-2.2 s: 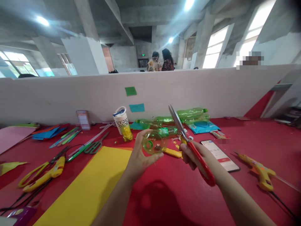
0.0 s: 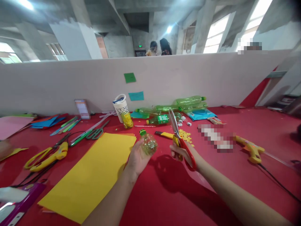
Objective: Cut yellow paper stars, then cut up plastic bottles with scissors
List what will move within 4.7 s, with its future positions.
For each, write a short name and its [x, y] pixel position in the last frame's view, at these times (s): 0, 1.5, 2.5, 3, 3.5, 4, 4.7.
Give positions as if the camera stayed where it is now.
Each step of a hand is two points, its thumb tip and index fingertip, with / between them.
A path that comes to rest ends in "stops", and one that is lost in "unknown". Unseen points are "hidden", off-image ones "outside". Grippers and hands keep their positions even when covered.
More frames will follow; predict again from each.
red-handled scissors: [180, 140] [167, 165] [166, 164] [166, 164] [166, 163] [166, 162] [168, 161]
left hand: [145, 139]/[149, 136] [138, 138]/[142, 131] [140, 139]/[143, 132] [142, 140]/[143, 132] [144, 141]/[145, 132] [146, 141]/[146, 134] [147, 142]/[146, 134]
right hand: [171, 144]/[175, 151] [167, 170]/[174, 182] unknown

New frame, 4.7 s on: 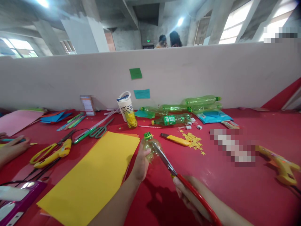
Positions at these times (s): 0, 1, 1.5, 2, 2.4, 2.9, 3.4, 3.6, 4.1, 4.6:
green plastic bottle top: [151, 148] [154, 149] [155, 150] [153, 148] [147, 143] [144, 143] [146, 143] [148, 144] stops
red-handled scissors: [175, 174] [173, 175] [173, 174] [174, 172] [173, 174] [179, 165] [177, 174] [176, 175] stops
left hand: [151, 149]/[151, 139] [152, 150]/[152, 140] [153, 150]/[152, 138] [154, 147]/[154, 141] [144, 141]/[146, 137] [137, 138]/[143, 135] [140, 139]/[146, 136] [142, 139]/[148, 137] stops
right hand: [172, 175]/[181, 195] [170, 176]/[181, 197] [170, 176]/[181, 196] [174, 172]/[178, 195] [173, 180]/[175, 196] [177, 173]/[183, 186] [176, 185]/[188, 197] [176, 187]/[188, 196] [174, 179]/[182, 194] [172, 179]/[183, 196]

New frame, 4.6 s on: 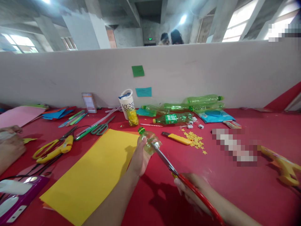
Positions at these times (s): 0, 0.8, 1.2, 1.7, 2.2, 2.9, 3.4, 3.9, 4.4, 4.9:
green plastic bottle top: [151, 143] [153, 143] [152, 143] [152, 143] [149, 141] [153, 144] [155, 145] stops

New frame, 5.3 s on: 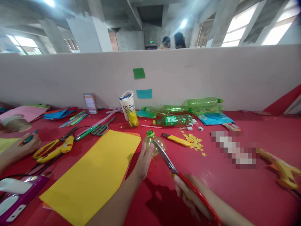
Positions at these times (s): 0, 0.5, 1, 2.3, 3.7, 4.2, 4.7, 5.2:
green plastic bottle top: [151, 144] [145, 142] [149, 143] [150, 143] [150, 143] [150, 143] [152, 144] [153, 146]
right hand: [174, 174]/[179, 194] [176, 185]/[191, 194] [174, 182]/[183, 196] [175, 183]/[185, 199] [171, 181]/[183, 197] [170, 182]/[183, 197] [170, 182]/[183, 195] [171, 178]/[182, 196]

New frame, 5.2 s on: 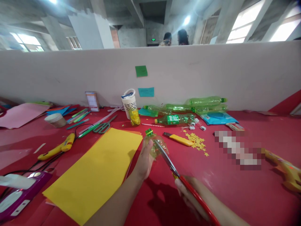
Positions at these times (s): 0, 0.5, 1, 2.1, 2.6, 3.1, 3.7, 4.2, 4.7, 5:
green plastic bottle top: [156, 145] [154, 144] [157, 145] [148, 141] [147, 142] [151, 142] [147, 142] [150, 143] stops
left hand: [152, 141]/[154, 137] [153, 143]/[150, 135] [154, 145]/[149, 135] [145, 138]/[148, 133] [143, 137]/[147, 135] [147, 139]/[150, 136] [143, 137]/[147, 136] [147, 138]/[150, 136] stops
right hand: [174, 178]/[185, 197] [174, 176]/[186, 193] [172, 178]/[187, 194] [179, 176]/[184, 195] [178, 187]/[193, 195] [178, 189]/[188, 198] [180, 186]/[193, 198] [176, 180]/[186, 197] [176, 179]/[186, 196] [174, 181]/[187, 195]

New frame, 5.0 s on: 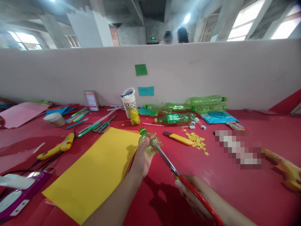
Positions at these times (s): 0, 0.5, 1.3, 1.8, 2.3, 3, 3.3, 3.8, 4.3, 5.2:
green plastic bottle top: [151, 142] [150, 142] [153, 143] [152, 142] [152, 142] [154, 143] [153, 142] [154, 144] [156, 145] [157, 145]
left hand: [148, 139]/[149, 136] [146, 138]/[149, 135] [147, 138]/[150, 136] [147, 138]/[149, 135] [146, 139]/[149, 135] [149, 139]/[151, 136] [148, 139]/[150, 136] [151, 140]/[152, 136] [154, 144]/[152, 135] [157, 147]/[153, 135]

